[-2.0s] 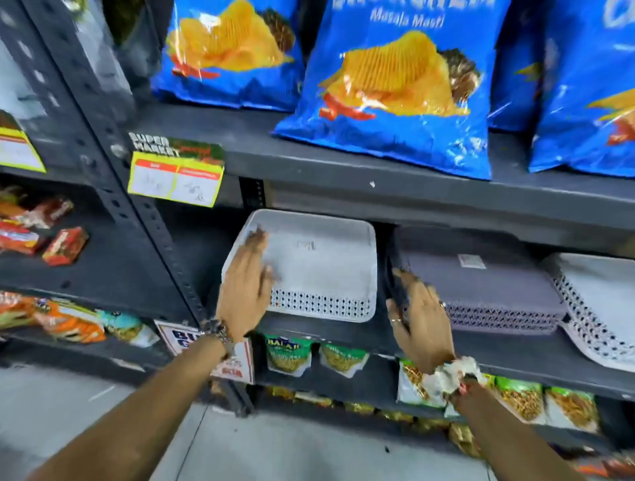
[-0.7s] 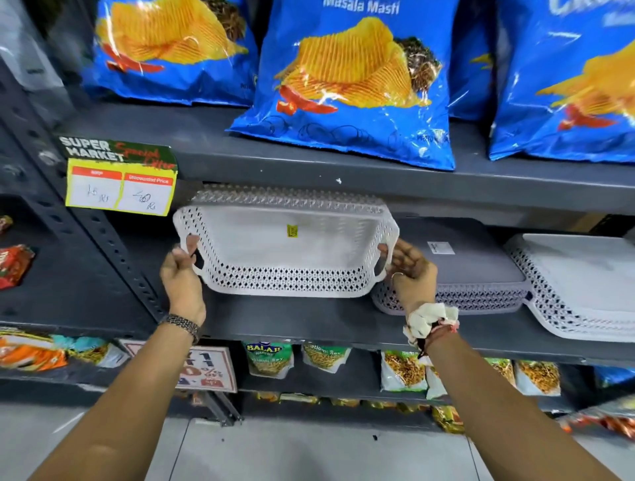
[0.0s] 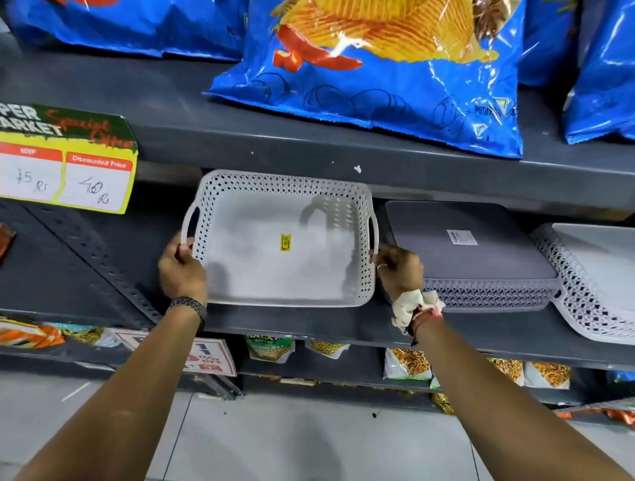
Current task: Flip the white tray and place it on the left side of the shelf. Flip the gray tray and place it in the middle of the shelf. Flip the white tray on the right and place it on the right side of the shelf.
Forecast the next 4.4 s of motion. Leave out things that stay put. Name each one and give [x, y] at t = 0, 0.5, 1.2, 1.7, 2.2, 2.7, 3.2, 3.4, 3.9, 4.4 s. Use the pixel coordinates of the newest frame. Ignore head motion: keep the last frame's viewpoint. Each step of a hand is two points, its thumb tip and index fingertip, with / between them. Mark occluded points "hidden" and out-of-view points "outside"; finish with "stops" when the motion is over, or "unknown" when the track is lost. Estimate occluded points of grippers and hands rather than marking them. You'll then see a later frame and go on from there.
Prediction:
white perforated plastic tray: [282, 240] [281, 250] [240, 244] stops
gray perforated plastic tray: [466, 255] [466, 255] [475, 258] [485, 263] [478, 257] [460, 275] [462, 268] stops
white perforated plastic tray: [600, 281] [600, 281] [600, 281] [600, 281] [600, 281] [600, 281] [600, 281] [600, 281] [580, 277] [577, 280]
left hand: [178, 250]/[185, 236] [203, 248]/[198, 222] [417, 257]/[400, 256] [400, 255]/[408, 253] [388, 278]/[386, 251] [388, 279]/[379, 243] [401, 258]/[384, 231] [439, 265]/[425, 238] [612, 292]/[616, 296] [607, 277]/[624, 306]
right hand: [380, 259]/[374, 247] [416, 266]/[408, 245] [556, 268]/[547, 267] [592, 257]/[564, 257] [586, 280]/[576, 253] [567, 288]/[558, 272] [588, 286]/[566, 270] outside/[634, 286] outside outside

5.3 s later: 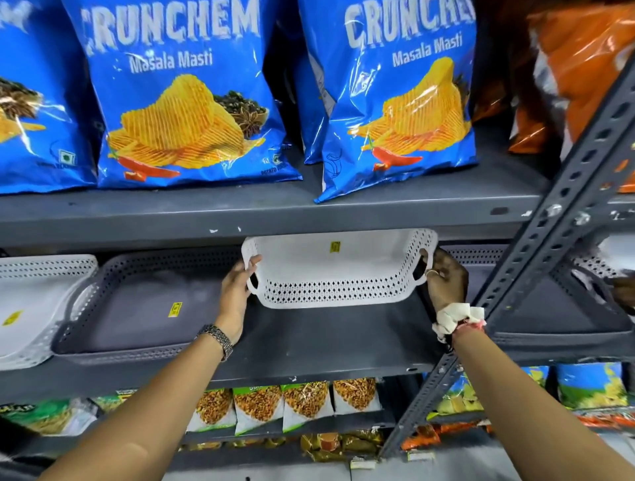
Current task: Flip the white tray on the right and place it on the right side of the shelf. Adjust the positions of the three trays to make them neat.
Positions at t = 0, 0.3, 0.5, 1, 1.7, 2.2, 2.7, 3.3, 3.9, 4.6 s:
white perforated plastic tray: [22, 310] [22, 310] [22, 310] [22, 310] [22, 310] [22, 310] [32, 309] [34, 312] [48, 290] [56, 277]
gray perforated plastic tray: [161, 303] [161, 303] [161, 303] [161, 303] [161, 303] [161, 303] [159, 306] [161, 305] [175, 285] [181, 271]
white perforated plastic tray: [337, 264] [338, 265] [340, 268] [343, 291] [338, 288] [338, 288] [319, 292] [318, 296] [318, 278] [318, 266]
left hand: [254, 276]/[264, 261] [253, 283]/[260, 270] [252, 285]/[263, 270] [262, 294]/[271, 283] [187, 303]/[191, 280] [66, 331]/[51, 306] [62, 333]/[58, 306] [70, 314]/[61, 300] [86, 290]/[94, 275] [96, 273]/[102, 267]
right hand: [430, 272]/[424, 251] [427, 280]/[417, 262] [432, 288]/[420, 270] [427, 290]/[419, 276] [360, 280]/[371, 264] [258, 305]/[271, 299] [239, 321]/[250, 312] [235, 300]/[245, 304] [243, 287]/[248, 288] [243, 274]/[254, 268]

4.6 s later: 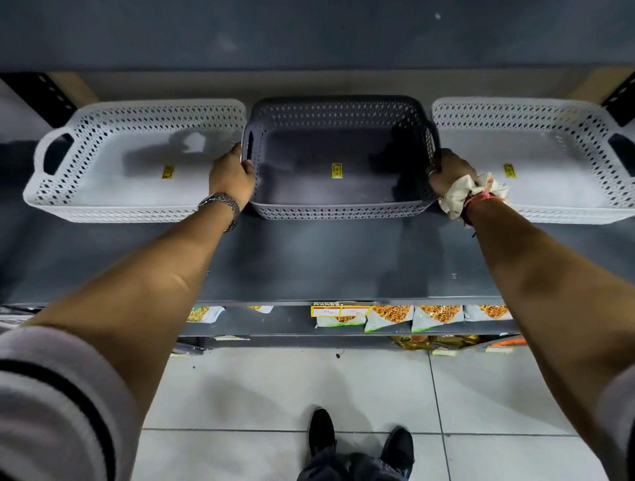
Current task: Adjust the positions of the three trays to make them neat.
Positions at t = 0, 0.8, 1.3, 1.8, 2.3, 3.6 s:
white perforated plastic tray: [147, 164] [138, 204] [138, 211] [136, 217] [129, 218] [129, 218]
gray perforated plastic tray: [338, 161] [340, 206] [340, 215] [340, 221] [337, 223] [336, 228]
white perforated plastic tray: [531, 162] [551, 200] [560, 210] [562, 216] [564, 216] [566, 219]
left hand: [244, 159]/[242, 151] [237, 213]/[233, 199] [234, 223]/[228, 204] [234, 230]/[227, 210] [220, 242]/[215, 229] [229, 256]/[219, 246]
right hand: [432, 168]/[439, 161] [449, 227]/[450, 212] [451, 236]/[455, 217] [452, 240]/[454, 224] [446, 230]/[455, 221] [450, 272]/[466, 248]

